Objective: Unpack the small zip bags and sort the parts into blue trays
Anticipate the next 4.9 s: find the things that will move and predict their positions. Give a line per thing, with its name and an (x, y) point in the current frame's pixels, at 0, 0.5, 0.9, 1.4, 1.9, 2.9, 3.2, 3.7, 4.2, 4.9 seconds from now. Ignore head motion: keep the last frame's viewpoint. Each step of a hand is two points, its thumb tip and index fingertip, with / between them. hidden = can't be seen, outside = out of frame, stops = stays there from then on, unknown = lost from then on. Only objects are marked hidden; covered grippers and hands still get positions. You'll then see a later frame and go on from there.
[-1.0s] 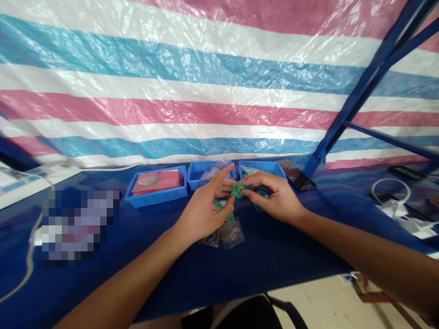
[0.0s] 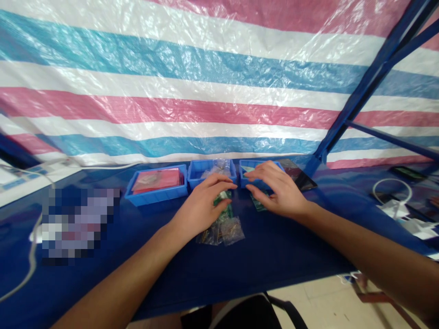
green zip bag of parts: (222, 198) (230, 201) (242, 179) (239, 180) (245, 180) (243, 184) (235, 183) (251, 172) (254, 172) hidden
left hand: (230, 199)/(240, 190) (236, 203)/(244, 170) (237, 192)/(233, 187) (233, 189)/(230, 181) (241, 198)/(240, 185) (242, 200)/(242, 183) (233, 188)/(235, 180) (240, 198)/(241, 187) (242, 223)/(244, 217) (236, 200)/(239, 172)
right hand: (250, 190)/(242, 180) (241, 205)/(233, 199) (249, 183)/(253, 181) (245, 189)/(249, 170) (245, 187)/(251, 182) (243, 193)/(246, 185) (244, 193)/(241, 180) (258, 179)/(249, 174) (253, 177)/(256, 171) (240, 200)/(235, 190)

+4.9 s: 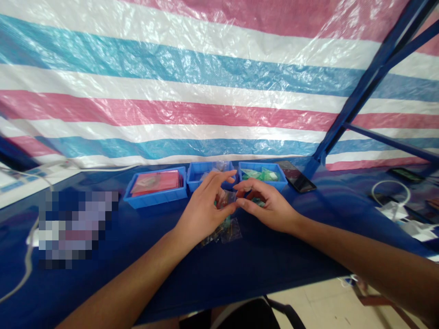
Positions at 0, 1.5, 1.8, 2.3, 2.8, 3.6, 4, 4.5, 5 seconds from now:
clear zip bag of parts: (228, 197) (236, 187) (237, 189) (235, 187) (215, 178) hidden hidden hidden hidden
green zip bag of parts: hidden hidden hidden hidden hidden hidden (249, 207) (242, 197) (243, 191)
left hand: (236, 202)/(238, 175) (237, 199)/(238, 179) (232, 195)/(238, 179) (235, 193)/(234, 179) (218, 178)/(214, 174) (207, 184)/(214, 179) (226, 193)/(235, 187) (231, 197)/(242, 189) (233, 200)/(244, 194)
right hand: (239, 203)/(235, 193) (242, 188)/(246, 195) (243, 188)/(247, 194) (241, 194)/(242, 196) (241, 195)/(238, 191) (237, 217)/(231, 209) (240, 213)/(244, 205) (244, 200)/(235, 198) (247, 185)/(239, 185)

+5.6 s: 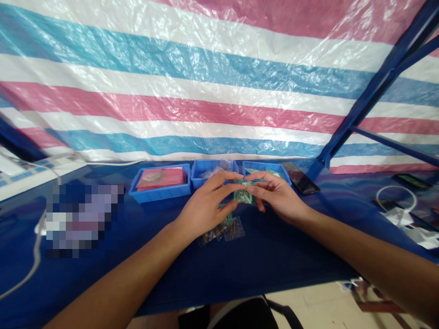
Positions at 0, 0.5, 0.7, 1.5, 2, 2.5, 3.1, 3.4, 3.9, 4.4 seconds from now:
green zip bag of parts: (244, 193) (240, 185) (243, 184) (241, 190) (239, 187) (239, 182) (241, 190) (269, 171) (256, 175) hidden
clear zip bag of parts: (234, 229) (234, 229) (234, 229) (234, 229) (234, 229) (234, 229) (234, 229) (234, 229) (231, 226) (228, 223)
left hand: (238, 200)/(248, 189) (236, 193)/(238, 176) (243, 205)/(247, 182) (244, 203)/(242, 174) (238, 191)/(237, 178) (246, 201)/(244, 183) (244, 197)/(244, 187) (246, 215)/(245, 196) (240, 227)/(245, 220) (235, 231)/(238, 228)
right hand: (248, 189)/(245, 182) (247, 189)/(253, 200) (251, 182)/(258, 194) (247, 187)/(256, 198) (250, 185)/(245, 188) (250, 185)/(246, 190) (247, 193)/(247, 189) (268, 171)/(260, 164) (252, 186)/(249, 172) (245, 214)/(242, 213)

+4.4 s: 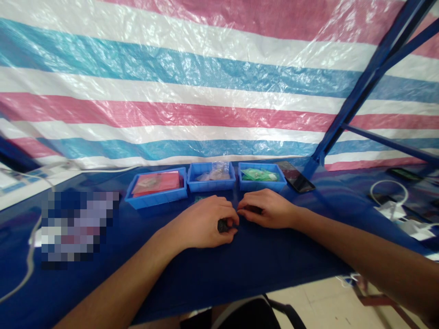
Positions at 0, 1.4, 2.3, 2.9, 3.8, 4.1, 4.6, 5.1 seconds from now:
clear zip bag of parts: (225, 225) (237, 191) (235, 189) (237, 191) hidden hidden hidden hidden
clear zip bag of parts: hidden (216, 231) (216, 231) (216, 231) (216, 231) (223, 231) (226, 234) (237, 196)
left hand: (232, 233)/(235, 230) (234, 199)/(235, 178) (233, 196)/(233, 176) (231, 197)/(237, 189) (214, 185)/(216, 176) (218, 183)/(219, 177) (223, 188)/(228, 182) (221, 195)/(239, 182)
right hand: (242, 216)/(239, 214) (243, 189)/(245, 196) (241, 193)/(242, 197) (247, 185)/(246, 191) (238, 242)/(221, 230) (242, 246)/(235, 239) (239, 243)/(227, 241) (243, 196)/(243, 192)

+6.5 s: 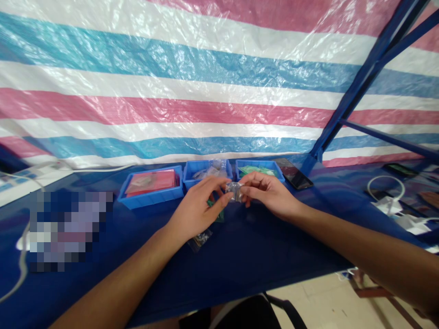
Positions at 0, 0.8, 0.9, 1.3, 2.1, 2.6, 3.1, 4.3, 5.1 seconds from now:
clear zip bag of parts: (233, 191) (232, 194) (232, 195) (217, 185) hidden hidden hidden hidden hidden
green zip bag of parts: (217, 214) (217, 214) (217, 214) (217, 214) (210, 211) (220, 207) (227, 199) (234, 191) (231, 190)
left hand: (232, 197)/(234, 185) (232, 196)/(234, 184) (238, 206)/(238, 189) (222, 186)/(218, 169) (205, 182)/(209, 175) (208, 182)/(208, 176) (230, 206)/(236, 192) (233, 198)/(228, 204) (231, 196)/(232, 176)
right hand: (240, 190)/(241, 186) (237, 194)/(238, 199) (238, 193)/(239, 197) (242, 185)/(235, 194) (234, 252)/(215, 230) (235, 225)/(226, 221) (239, 198)/(233, 203) (237, 198)/(238, 195) (237, 194)/(245, 202)

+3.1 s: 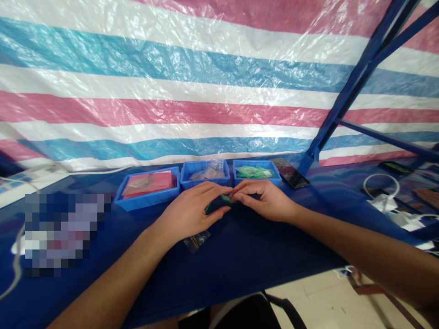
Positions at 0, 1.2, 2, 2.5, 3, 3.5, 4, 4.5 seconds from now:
green zip bag of parts: (224, 200) (229, 192) (226, 191) (230, 193) (227, 187) (228, 188) (237, 185) (250, 168)
left hand: (227, 207)/(233, 193) (230, 199)/(225, 205) (228, 197)/(229, 177) (222, 197)/(234, 188) (229, 198)/(226, 172) (223, 192)/(228, 187) (228, 194)/(228, 182) (218, 184)/(218, 177)
right hand: (236, 198)/(230, 204) (234, 198)/(235, 196) (234, 194)/(242, 203) (239, 186)/(245, 197) (235, 191)/(242, 197) (240, 181)/(235, 182) (244, 189)/(240, 184) (251, 174)/(249, 173)

